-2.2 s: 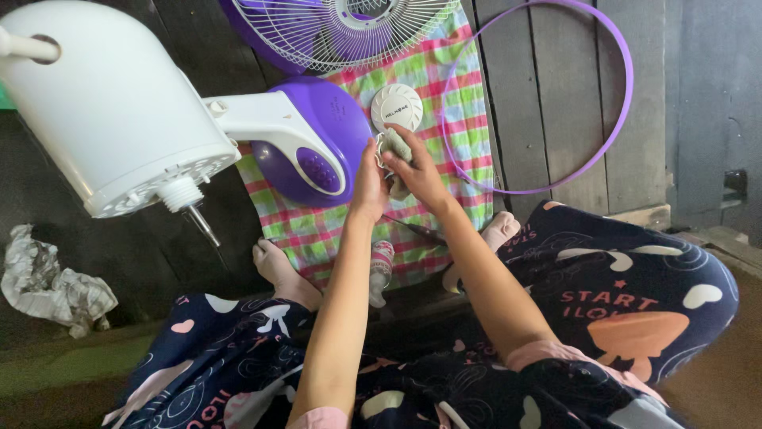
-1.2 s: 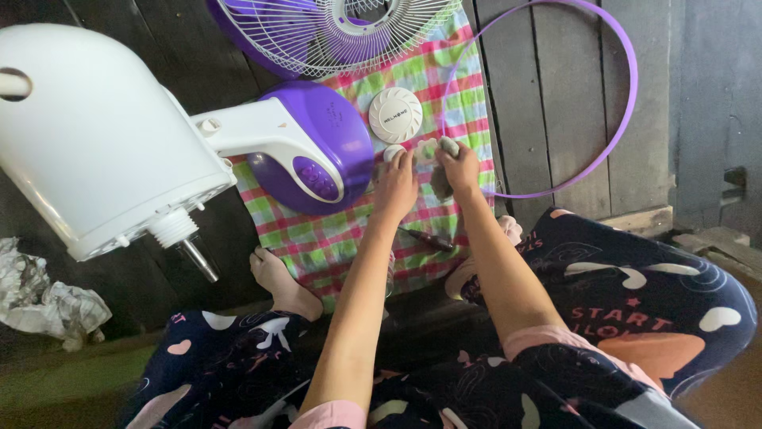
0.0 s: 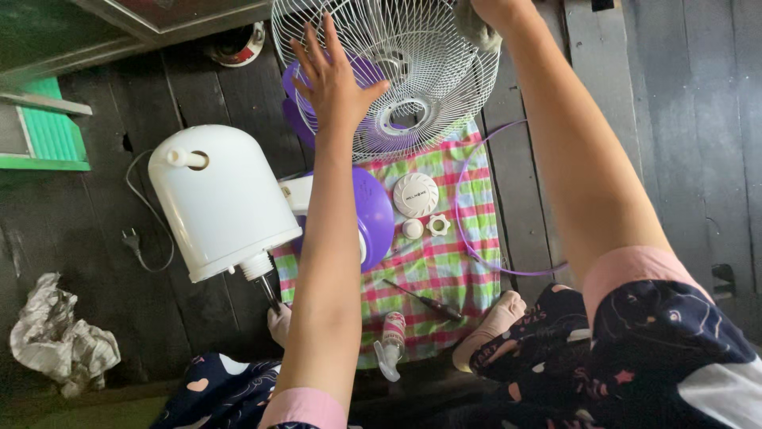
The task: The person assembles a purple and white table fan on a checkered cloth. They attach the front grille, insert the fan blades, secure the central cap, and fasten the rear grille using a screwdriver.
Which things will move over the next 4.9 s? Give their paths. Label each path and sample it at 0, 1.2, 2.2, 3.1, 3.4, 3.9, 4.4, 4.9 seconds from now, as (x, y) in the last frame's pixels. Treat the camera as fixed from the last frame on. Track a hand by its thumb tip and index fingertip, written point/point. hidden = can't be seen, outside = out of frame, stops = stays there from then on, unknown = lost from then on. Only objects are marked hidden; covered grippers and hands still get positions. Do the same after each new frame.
grey-green cleaning rag: hidden (681, 135) (686, 229) (545, 293) (547, 220) (467, 272) (475, 238) (449, 271)
white rear wire grille: hidden (592, 67) (582, 141) (463, 183) (470, 210) (502, 280) (395, 286) (389, 284)
white front wire grille: (399, 105) (398, 100) (412, 107) stops
left hand: (386, 81)/(324, 14) (377, 113)/(312, 60) (359, 146)/(343, 148) (397, 238)/(373, 181) (396, 278)/(374, 225) (422, 367)/(408, 285) (339, 348)/(356, 324) (332, 320)/(360, 301)

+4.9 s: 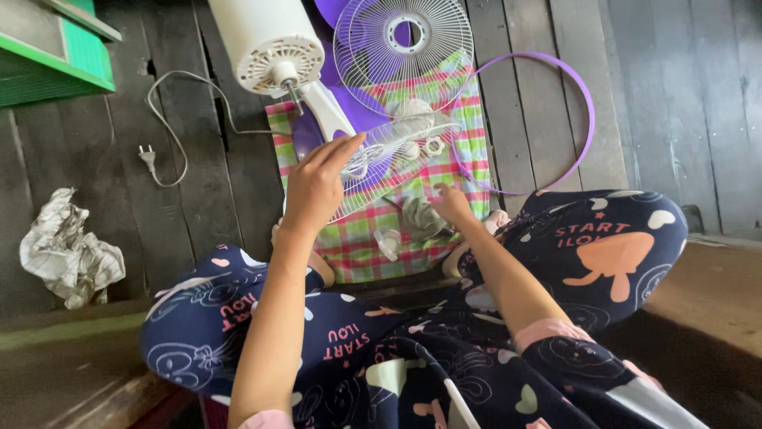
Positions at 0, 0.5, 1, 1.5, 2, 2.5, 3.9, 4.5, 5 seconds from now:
white star-shaped lock nut: (433, 145) (442, 152) (451, 159) (460, 166) hidden hidden hidden hidden (392, 115)
white rear wire grille: (379, 164) (378, 157) (368, 173) (346, 170) (320, 184) (328, 131) (300, 80) (295, 78) (292, 71)
left hand: (332, 165)/(359, 134) (322, 155)/(346, 122) (321, 161)/(347, 129) (317, 171)/(345, 140) (311, 162)/(335, 142) (218, 138)/(208, 118) (176, 113)/(168, 99) (180, 114)/(183, 105) (181, 119)/(182, 108)
right hand: (433, 202)/(437, 184) (446, 165)/(447, 135) (438, 166)/(435, 154) (461, 165)/(456, 146) (417, 164)/(414, 144) (446, 107)/(451, 101) (418, 71)/(409, 69) (410, 68)/(416, 47) (384, 116)/(393, 93)

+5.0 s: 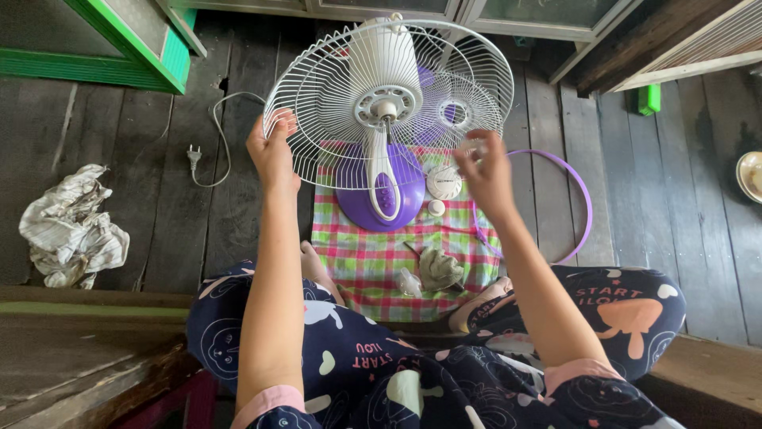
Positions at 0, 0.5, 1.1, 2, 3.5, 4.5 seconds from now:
white star-shaped lock nut: (474, 154) (411, 169) (389, 167) (392, 167) stops
right hand: (460, 155)/(472, 139) (397, 178)/(406, 160) (380, 158)/(396, 129) (382, 159)/(400, 125) (393, 146)/(398, 123) (391, 132)/(385, 139)

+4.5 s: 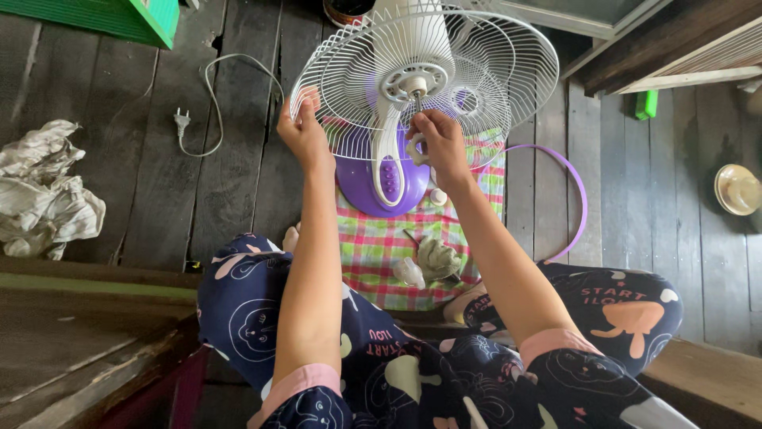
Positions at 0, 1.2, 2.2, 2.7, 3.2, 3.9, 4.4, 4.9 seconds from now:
white star-shaped lock nut: (417, 148) (414, 148) (434, 110) (416, 119) (410, 86) stops
left hand: (307, 95)/(310, 88) (306, 85)/(310, 75) stops
right hand: (419, 115)/(411, 122) (414, 116)/(408, 124) (438, 121)/(451, 101) (424, 133)/(424, 121) (422, 109)/(410, 86) (421, 109)/(426, 76) (424, 108)/(412, 84) (422, 108)/(407, 85)

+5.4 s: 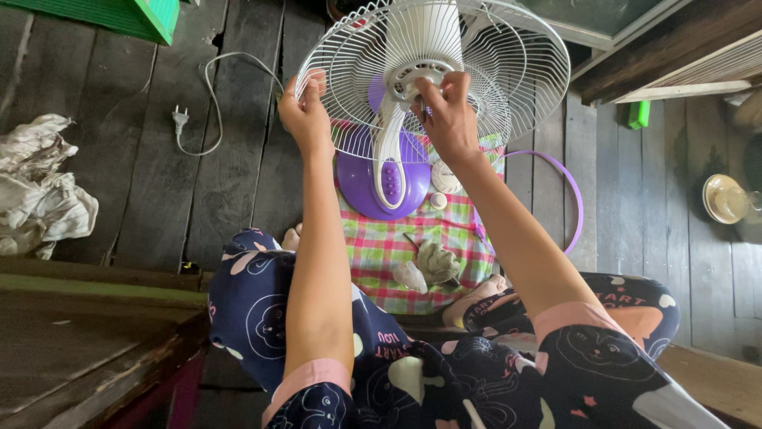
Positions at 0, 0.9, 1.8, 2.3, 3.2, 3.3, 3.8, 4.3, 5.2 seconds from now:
white star-shaped lock nut: (421, 85) (421, 85) (423, 88) (423, 88) (430, 93) stops
white rear wire grille: (427, 81) (428, 81) (429, 83) (429, 84) (430, 88) (430, 88) (440, 93) stops
left hand: (313, 81)/(318, 71) (313, 81)/(319, 71) (314, 80)/(318, 69) (314, 81)/(320, 72) (316, 86)/(322, 78) (317, 89)/(322, 81) (326, 103)/(318, 89) (337, 97)/(321, 76) (325, 88)/(328, 81)
right hand: (415, 108)/(419, 82) (426, 113)/(433, 82) (454, 122)/(450, 96) (456, 121)/(451, 90) (422, 124)/(416, 136) (420, 126)/(416, 138) (429, 128)/(436, 122) (433, 128)/(439, 88) (423, 87)/(445, 100)

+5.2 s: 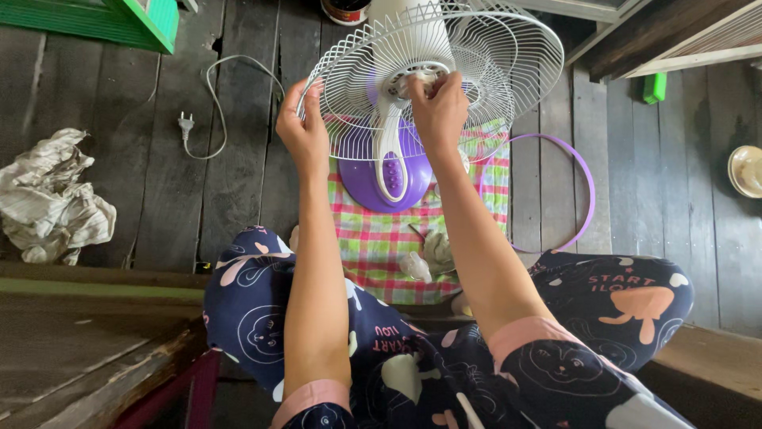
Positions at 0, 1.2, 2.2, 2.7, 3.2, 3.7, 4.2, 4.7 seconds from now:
white star-shaped lock nut: (424, 83) (427, 86) (439, 97) (439, 97) (439, 97) (439, 97) (427, 95) (430, 96)
white rear wire grille: (429, 82) (433, 84) (442, 91) (441, 92) (441, 94) (443, 92) (430, 91) (437, 95)
purple and white table fan body: (400, 97) (400, 97) (415, 101) (415, 103) (417, 105) (418, 105) (402, 104) (402, 104)
left hand: (311, 87)/(315, 79) (407, 15)/(404, 10) (453, 19)/(467, 15) (462, 24)/(464, 18) (473, 11)/(467, 11) (479, 22)/(474, 13) (377, 80)/(358, 31) (353, 81)/(352, 67)
right hand: (412, 78)/(436, 89) (418, 81)/(437, 90) (414, 116)/(421, 121) (416, 119)/(417, 124) (426, 124)/(420, 130) (427, 123)/(420, 129) (414, 106)/(434, 104) (409, 95)/(441, 93)

